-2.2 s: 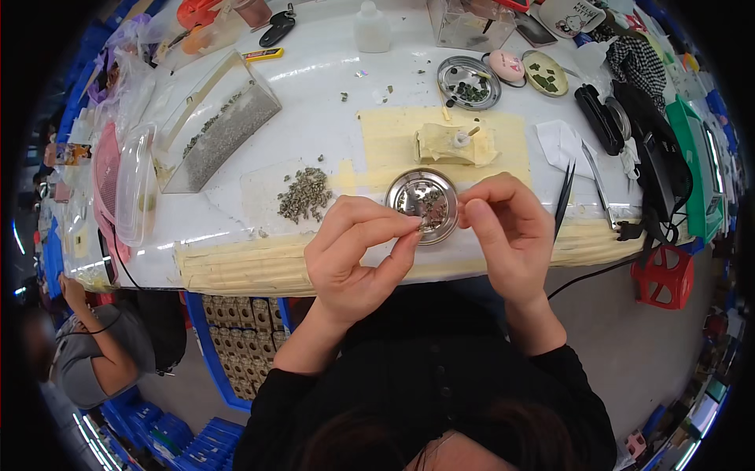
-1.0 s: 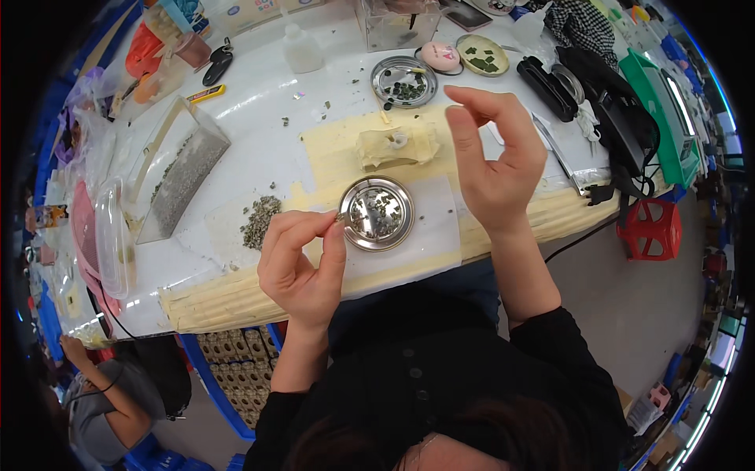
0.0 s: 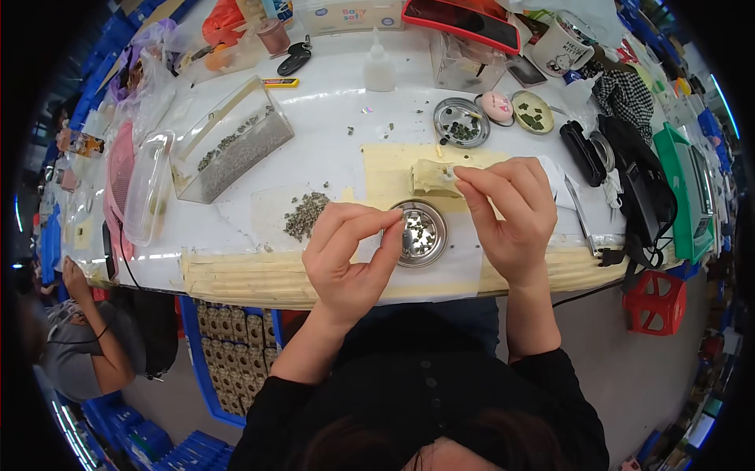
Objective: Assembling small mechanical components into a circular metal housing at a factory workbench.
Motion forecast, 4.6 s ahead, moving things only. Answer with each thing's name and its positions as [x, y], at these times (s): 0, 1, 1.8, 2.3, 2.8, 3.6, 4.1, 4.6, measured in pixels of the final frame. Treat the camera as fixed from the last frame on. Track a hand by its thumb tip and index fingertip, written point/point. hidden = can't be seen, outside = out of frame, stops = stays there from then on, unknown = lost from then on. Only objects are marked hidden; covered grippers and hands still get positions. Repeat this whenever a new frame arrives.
small metal component: [405, 214] [407, 216] [409, 220] [407, 220] [407, 219] [414, 227] stops
right hand: [461, 181]/[468, 171] [572, 224]/[576, 206] [465, 196]/[466, 180] [452, 182]/[457, 169] [461, 177]/[464, 164] [423, 230]/[423, 217] stops

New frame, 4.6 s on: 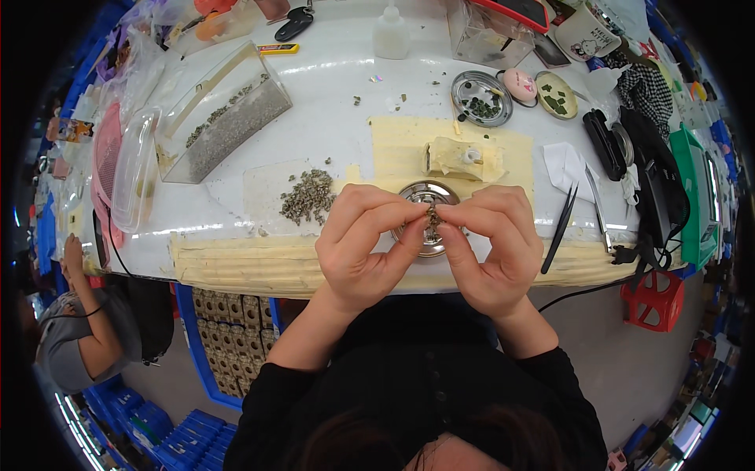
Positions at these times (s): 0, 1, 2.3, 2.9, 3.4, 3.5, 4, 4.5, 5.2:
thin glue applicator needle: hidden hidden hidden [477, 152] [483, 160] [483, 160] [483, 160] [483, 160] [470, 186]
right hand: [440, 221]/[447, 210] [434, 221]/[438, 212] [439, 216]/[446, 205] [483, 167]/[490, 153] [445, 216]/[449, 200] [442, 219]/[443, 202] [438, 221]/[439, 203] [463, 205]/[471, 184] [504, 186]/[516, 174]

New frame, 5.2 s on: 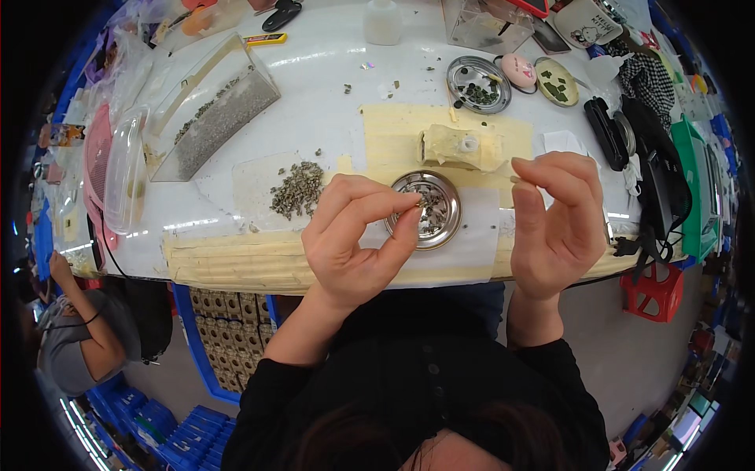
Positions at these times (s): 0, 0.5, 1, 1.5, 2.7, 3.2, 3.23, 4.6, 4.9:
small metal component: [421, 201] [427, 207] [426, 207] [425, 208] [433, 213] [438, 224] [438, 224] [435, 218] [434, 215]
thin glue applicator needle: [468, 178] [455, 202] [453, 204] [490, 180] [484, 143] stops
left hand: [409, 209]/[408, 195] [413, 213]/[413, 200] [412, 213]/[412, 200] [414, 214]/[411, 199] [419, 216]/[420, 206] [423, 225]/[428, 214] [422, 224]/[428, 214] [421, 220]/[423, 211] [422, 218]/[423, 208]
right hand: [504, 177]/[517, 164] [483, 199]/[473, 183] [476, 199]/[469, 184] [526, 171]/[511, 163] [441, 216]/[431, 208] [444, 218]/[437, 218] [444, 219]/[438, 218] [441, 220]/[427, 208] [437, 227]/[440, 209]

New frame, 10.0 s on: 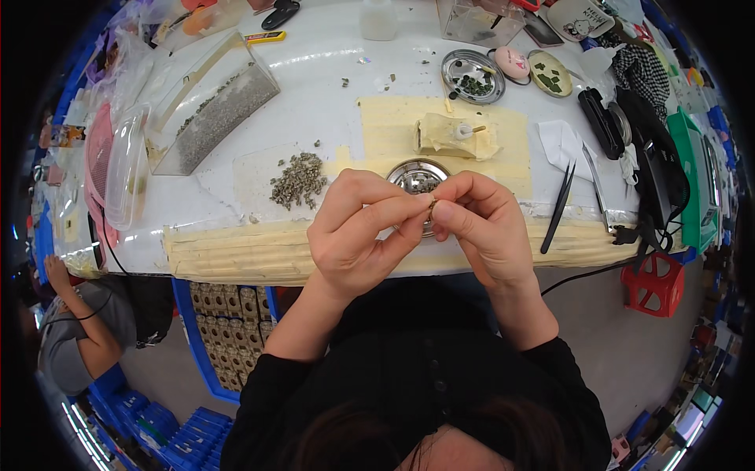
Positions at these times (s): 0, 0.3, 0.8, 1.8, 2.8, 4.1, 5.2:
small metal component: [432, 205] [421, 195] [428, 194] [418, 194] [425, 197] stops
left hand: [422, 208]/[425, 197] [414, 200]/[416, 187] [417, 201]/[423, 189] [410, 201]/[409, 187] stops
right hand: [438, 210]/[430, 199] [430, 207]/[430, 190] [428, 201]/[437, 190] [422, 212]/[425, 185] stops

